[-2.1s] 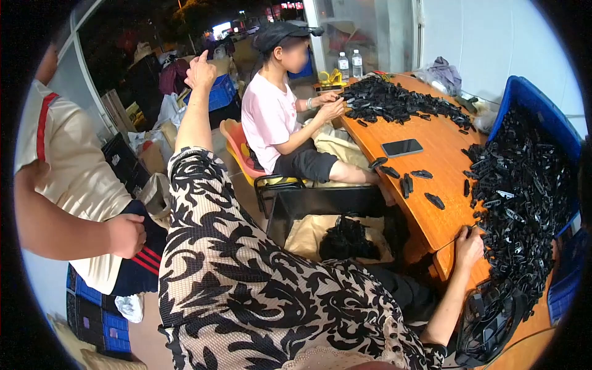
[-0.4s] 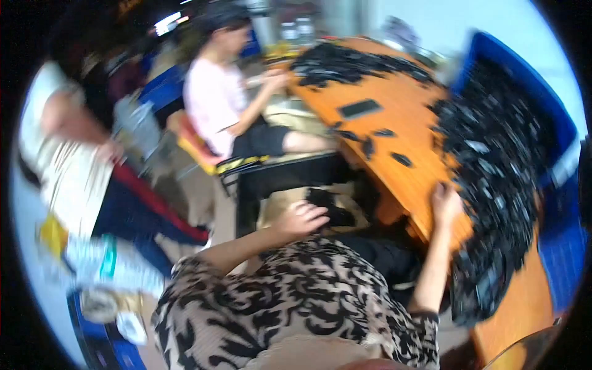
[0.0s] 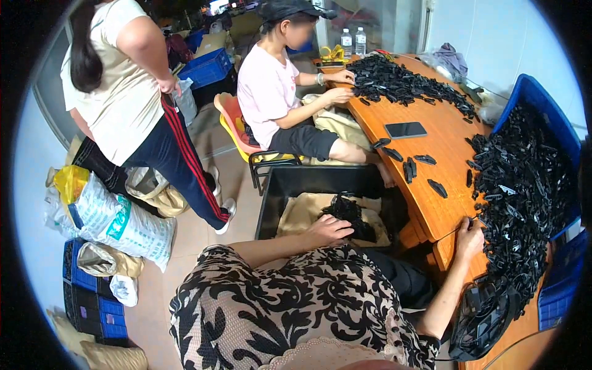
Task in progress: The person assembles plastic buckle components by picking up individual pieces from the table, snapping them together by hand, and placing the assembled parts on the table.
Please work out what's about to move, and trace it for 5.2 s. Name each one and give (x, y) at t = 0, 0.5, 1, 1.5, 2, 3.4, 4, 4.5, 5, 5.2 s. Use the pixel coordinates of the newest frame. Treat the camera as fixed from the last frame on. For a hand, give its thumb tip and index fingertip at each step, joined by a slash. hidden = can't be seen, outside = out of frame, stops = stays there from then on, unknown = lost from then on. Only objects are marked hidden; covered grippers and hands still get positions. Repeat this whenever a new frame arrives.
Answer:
long black plastic buckle: (438, 189) (438, 189) (438, 189) (438, 189) hidden (448, 208) (435, 185) (425, 168) stops
long black plastic buckle: hidden hidden hidden hidden hidden hidden hidden (457, 196) (445, 210) (450, 213)
small black plastic clip: (469, 223) (470, 228) (463, 222) (461, 221) (466, 223) (455, 211) hidden hidden hidden hidden
left hand: (340, 244)/(352, 231) (325, 245)/(336, 234) (404, 213)/(418, 201) (461, 178)/(464, 175) (463, 188)/(461, 184) (451, 209)/(461, 206) (469, 170)/(483, 168) (447, 195)/(456, 193) (440, 213)/(447, 203) (440, 217)/(453, 208)
right hand: (467, 217)/(472, 225) (467, 222)/(470, 225) (462, 219)/(465, 226) (458, 223)/(462, 226) (464, 224)/(468, 226) (450, 218)/(455, 218) (467, 230)/(472, 217) (469, 241)/(475, 239) (466, 232)/(467, 232) (467, 237)/(468, 237)

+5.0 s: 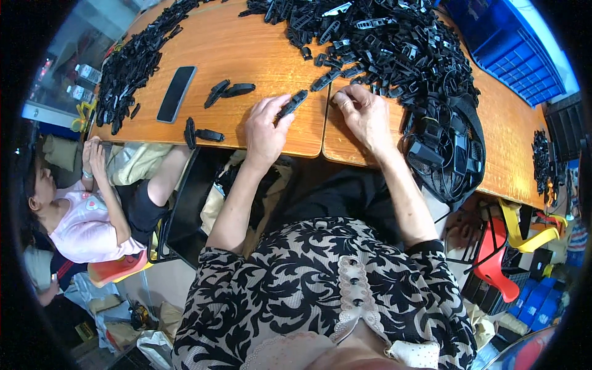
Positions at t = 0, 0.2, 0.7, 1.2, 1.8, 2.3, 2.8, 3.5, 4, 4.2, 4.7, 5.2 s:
long black plastic buckle: (292, 104) (300, 103) (306, 113) (320, 120) (307, 109) (298, 109) (298, 109) (298, 109) (301, 112) (301, 114) (277, 109) (252, 104)
long black plastic buckle: (325, 80) (325, 80) (325, 80) (325, 80) (325, 80) (325, 80) (325, 80) (325, 80) (325, 80) (325, 80) (325, 80) (317, 109)
small black plastic clip: (339, 99) (341, 106) (335, 113) (336, 123) (323, 107) (320, 105) (308, 102) (317, 103) (318, 111) (316, 113) hidden hidden
small black plastic clip: hidden hidden hidden hidden hidden hidden hidden hidden hidden hidden (353, 69) (347, 107)
left hand: (291, 114)/(287, 97) (296, 119)/(297, 96) (298, 115)/(306, 96) (315, 123)/(318, 111) (303, 117)/(308, 98) unknown
right hand: (339, 98)/(340, 95) (346, 101)/(348, 97) (337, 119)/(335, 106) (343, 126)/(333, 112) (331, 109)/(324, 99) (324, 106)/(321, 96) (313, 103)/(311, 92) (317, 108)/(318, 95) (324, 119)/(322, 106) (318, 118)/(314, 106) (355, 91)/(353, 78) (342, 115)/(347, 101)

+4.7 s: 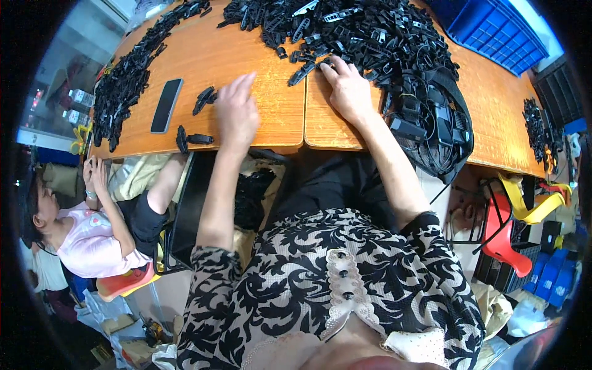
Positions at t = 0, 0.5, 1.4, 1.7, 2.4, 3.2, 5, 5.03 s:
long black plastic buckle: (242, 114) (203, 121) stops
long black plastic buckle: (302, 73) (295, 103) (290, 110) (287, 110) (218, 99) stops
long black plastic buckle: hidden hidden hidden hidden hidden (302, 126) (229, 106) (229, 106)
small black plastic clip: (326, 62) (324, 98) (311, 110) (297, 111) hidden hidden hidden hidden
left hand: (254, 97)/(254, 74) (291, 108)/(294, 91) (291, 116)/(293, 96) (290, 118)/(293, 98) (324, 67)/(332, 56) (294, 119)/(313, 111) (260, 33)/(265, 17) (262, 33)/(266, 17)
right hand: (331, 82)/(327, 71) (320, 106)/(323, 93) (319, 117)/(318, 108) (300, 116)/(303, 111) (325, 98)/(330, 95) (339, 106)/(343, 100) (326, 99)/(330, 96) (325, 100)/(330, 97)

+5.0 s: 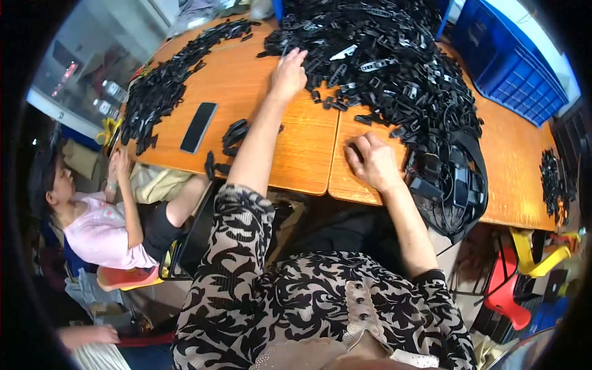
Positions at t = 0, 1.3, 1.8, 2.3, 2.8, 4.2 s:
long black plastic buckle: hidden (301, 135) (308, 164) (319, 164) (308, 159) (262, 144)
long black plastic buckle: hidden (322, 142) (322, 142) (322, 142) (322, 142) (344, 152)
small black plastic clip: (353, 149) (355, 157) (323, 153) (336, 161) (317, 159) hidden
left hand: (304, 69)/(309, 53) (299, 142)/(298, 126) (316, 173)/(310, 159) (309, 163)/(320, 147) (308, 164)/(312, 145) (338, 156)/(343, 150)
right hand: (356, 150)/(361, 147) (357, 165)/(360, 153) (327, 161)/(332, 154) (339, 168)/(344, 160) (323, 168)/(326, 162) (367, 149)/(369, 140)

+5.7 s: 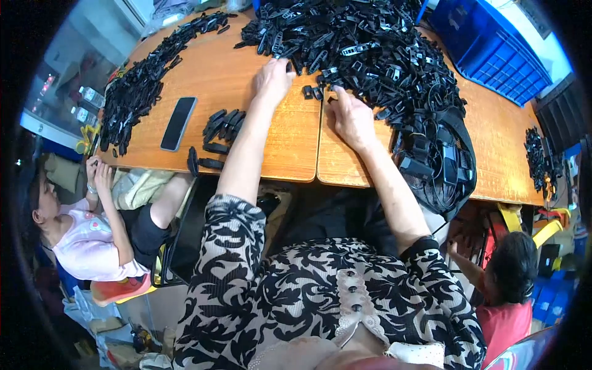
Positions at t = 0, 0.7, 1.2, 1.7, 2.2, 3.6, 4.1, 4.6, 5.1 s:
long black plastic buckle: (290, 67) (305, 136) (297, 137) (264, 116) stops
long black plastic buckle: hidden hidden hidden hidden hidden (324, 129) (310, 132) stops
small black plastic clip: (331, 100) (329, 126) (307, 135) hidden hidden hidden hidden hidden hidden
left hand: (284, 69)/(286, 58) (299, 141)/(301, 119) (298, 140)/(299, 125) (278, 61)/(278, 46) (304, 88)/(301, 82) (315, 129)/(317, 120) (304, 134)/(307, 123) stops
right hand: (331, 107)/(336, 99) (336, 132)/(336, 123) (307, 140)/(313, 133) (316, 95)/(322, 92) (330, 95)/(338, 97) (336, 131)/(333, 122) (324, 136)/(322, 129) (310, 137)/(311, 128) (321, 140)/(323, 129)

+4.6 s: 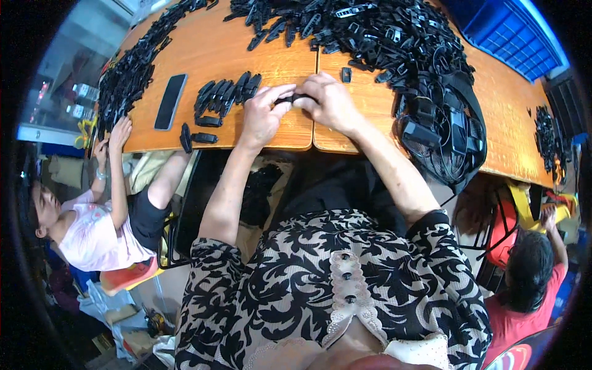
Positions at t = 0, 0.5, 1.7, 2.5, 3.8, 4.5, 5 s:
long black plastic buckle: (291, 98) (295, 97) (260, 92) (243, 98) hidden hidden hidden
long black plastic buckle: hidden hidden hidden (300, 88) (268, 90) hidden hidden
long black plastic buckle: hidden hidden hidden hidden hidden (275, 49) (302, 86)
left hand: (290, 103)/(291, 85) (290, 102)/(293, 84) (249, 101)/(252, 85) (286, 88)/(288, 77) (260, 98)/(259, 84) (273, 55)/(272, 53) (286, 83)/(299, 70)
right hand: (300, 102)/(300, 93) (311, 104)/(313, 93) (339, 76)/(345, 72) (338, 82)/(339, 82) (346, 68)/(351, 61) (338, 77)/(341, 74) (337, 92)/(335, 83)

